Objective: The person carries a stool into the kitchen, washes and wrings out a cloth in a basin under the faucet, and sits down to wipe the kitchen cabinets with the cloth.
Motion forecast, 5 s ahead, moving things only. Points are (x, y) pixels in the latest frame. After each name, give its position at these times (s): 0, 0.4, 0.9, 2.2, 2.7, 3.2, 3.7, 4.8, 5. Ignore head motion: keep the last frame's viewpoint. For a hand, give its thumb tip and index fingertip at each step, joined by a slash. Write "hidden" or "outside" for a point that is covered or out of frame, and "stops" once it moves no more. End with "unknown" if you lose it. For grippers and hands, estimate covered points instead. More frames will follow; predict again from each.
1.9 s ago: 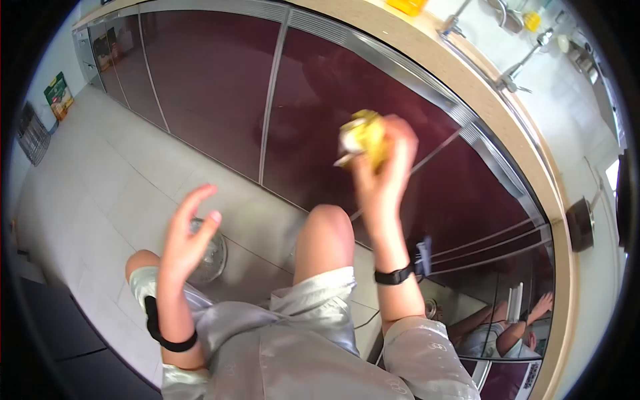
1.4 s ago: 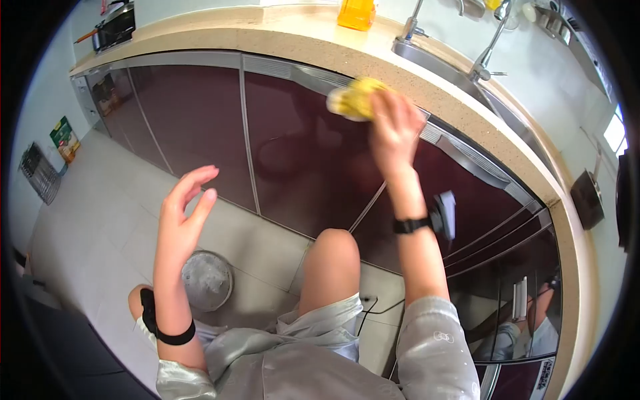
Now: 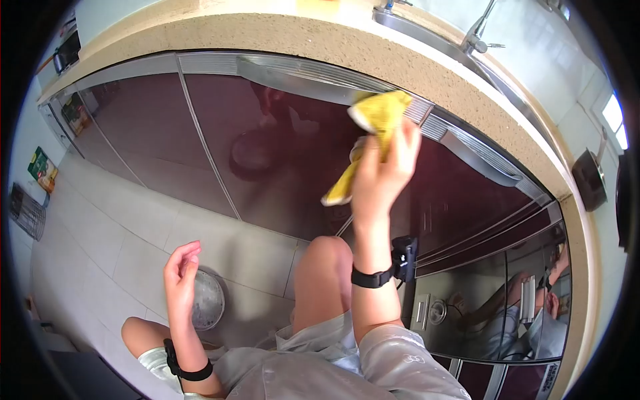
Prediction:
yellow cloth with white trim: (369, 136) (366, 152) (366, 142) (363, 169) (351, 168) (361, 170) (353, 173) stops
left hand: (196, 256)/(198, 244) (183, 259)/(185, 248) (181, 257)/(183, 246) (188, 260)/(191, 250) (213, 272)/(215, 265) (241, 285)/(242, 278) (238, 279)/(240, 274) stops
right hand: (368, 142)/(380, 107) (380, 158)/(402, 124) (375, 135)/(389, 112) (393, 115)/(400, 116) (384, 118)/(391, 115) (391, 119)/(396, 118) (390, 120)/(396, 118) (387, 116)/(393, 114) (392, 118)/(399, 117)

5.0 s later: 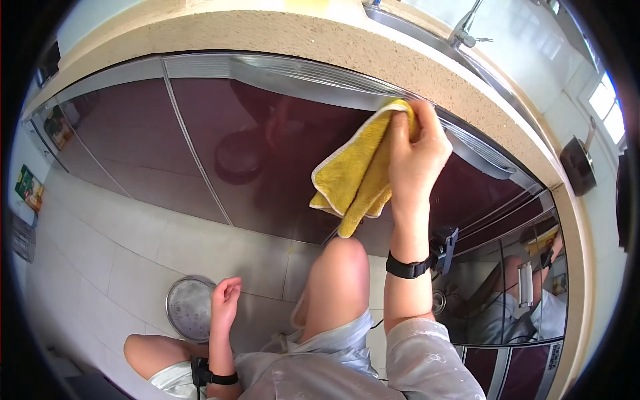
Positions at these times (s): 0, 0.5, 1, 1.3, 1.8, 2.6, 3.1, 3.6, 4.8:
yellow cloth with white trim: (359, 168) (370, 165) (272, 124) (295, 105) (257, 129) (297, 153) (304, 156) (239, 134) (259, 152)
left hand: (237, 287)/(239, 281) (232, 286)/(233, 280) (232, 287)/(233, 281) (227, 290)/(227, 282) (222, 290)/(222, 281) (228, 292)/(226, 282) (228, 291)/(226, 280) (236, 287)/(235, 276) (232, 286)/(231, 276)
right hand: (395, 113)/(403, 111) (389, 143)/(397, 128) (262, 126)/(241, 96) (275, 128)/(255, 98) (256, 121)/(234, 92) (308, 132)/(287, 104) (322, 119)/(299, 98) (248, 107)/(232, 89) (263, 102)/(241, 85)

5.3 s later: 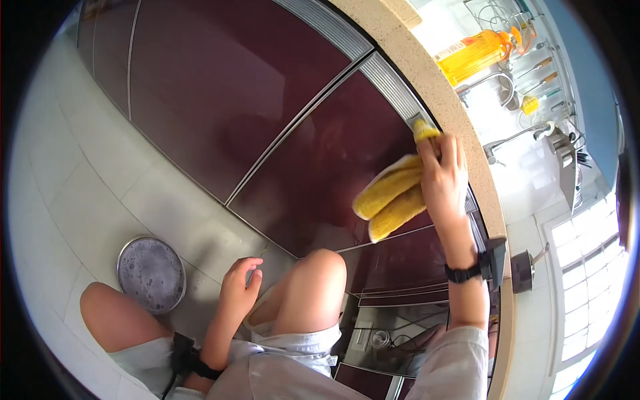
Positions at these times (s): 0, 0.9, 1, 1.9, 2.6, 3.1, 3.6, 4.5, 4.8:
yellow cloth with white trim: (398, 186) (415, 206) (422, 199) (419, 247) (425, 203) (402, 197) (398, 214) (393, 206) (390, 200)
left hand: (259, 273)/(259, 261) (246, 275)/(247, 263) (243, 275)/(245, 263) (353, 288)/(357, 266) (276, 244)/(279, 229) (271, 238)/(276, 221) (202, 160)/(208, 148) (211, 173)/(219, 164) (215, 177)/(221, 168)
right hand: (427, 165)/(423, 142) (437, 190)/(439, 172) (429, 178)/(431, 162) (446, 221)/(447, 215) (438, 198)/(440, 195) (420, 189)/(434, 176) (420, 200)/(430, 190) (431, 187)/(444, 182) (434, 167)/(446, 171)

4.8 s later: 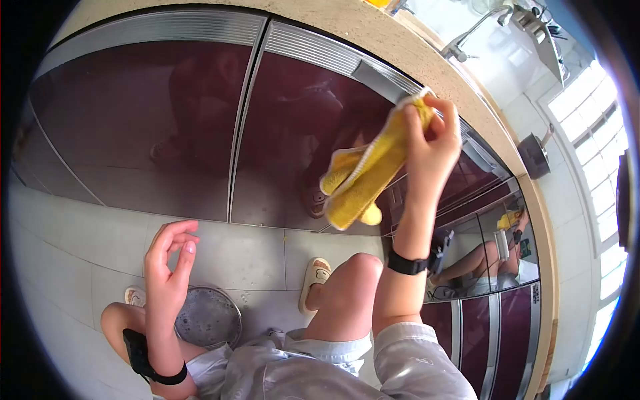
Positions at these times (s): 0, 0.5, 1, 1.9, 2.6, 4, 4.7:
yellow cloth with white trim: (373, 164) (383, 175) (335, 149) (336, 158) (296, 146) (319, 209) (301, 241)
left hand: (193, 242)/(193, 228) (192, 242)/(193, 227) (200, 240)/(202, 225) (199, 246)/(201, 230) (206, 243)/(208, 227) unknown
right hand: (406, 107)/(421, 105) (424, 117)/(428, 109) (372, 94)/(374, 68) (373, 114)/(359, 78) (325, 98)/(320, 53) (320, 196)/(334, 146) (326, 194)/(335, 155)

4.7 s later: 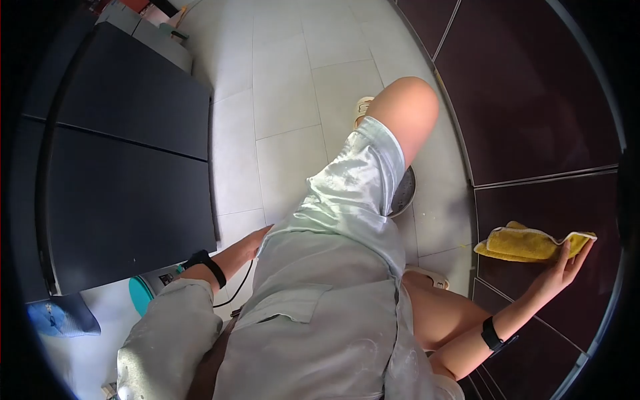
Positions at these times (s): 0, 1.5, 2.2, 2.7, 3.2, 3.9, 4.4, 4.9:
yellow cloth with white trim: (528, 244) (588, 299) (621, 183) hidden hidden (616, 189) (617, 186) (621, 200)
left hand: (228, 289)/(228, 291) (601, 279)/(608, 273) unknown

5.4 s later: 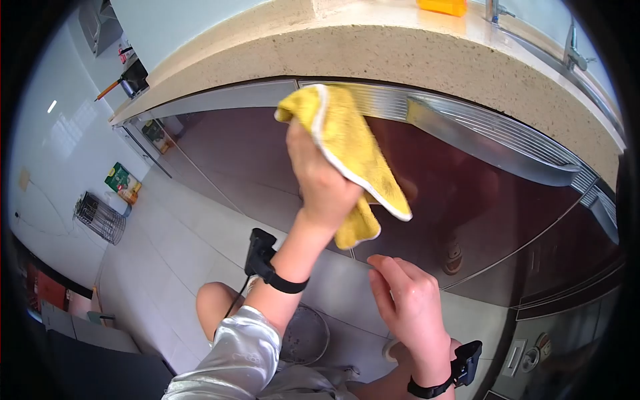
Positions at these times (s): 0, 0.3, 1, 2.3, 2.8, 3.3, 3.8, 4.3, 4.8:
yellow cloth with white trim: (344, 156) (372, 158) (347, 159) (334, 155) (355, 162) (344, 166) (361, 162) (342, 158) (334, 158)
left hand: (375, 151)/(349, 112) (380, 154)/(360, 117) (360, 151)/(353, 126) (359, 168)/(347, 135) (373, 170)/(362, 138) (355, 167)/(346, 137) (382, 171)/(374, 143) (365, 164)/(358, 135) (349, 158)/(337, 130)
right hand: (375, 275)/(378, 266) (372, 275)/(374, 266) (375, 273)/(378, 267) (355, 276)/(357, 268) (357, 274)/(361, 266) (360, 275)/(366, 270) (358, 274)/(363, 270) (362, 275)/(368, 272) (367, 276)/(373, 273)

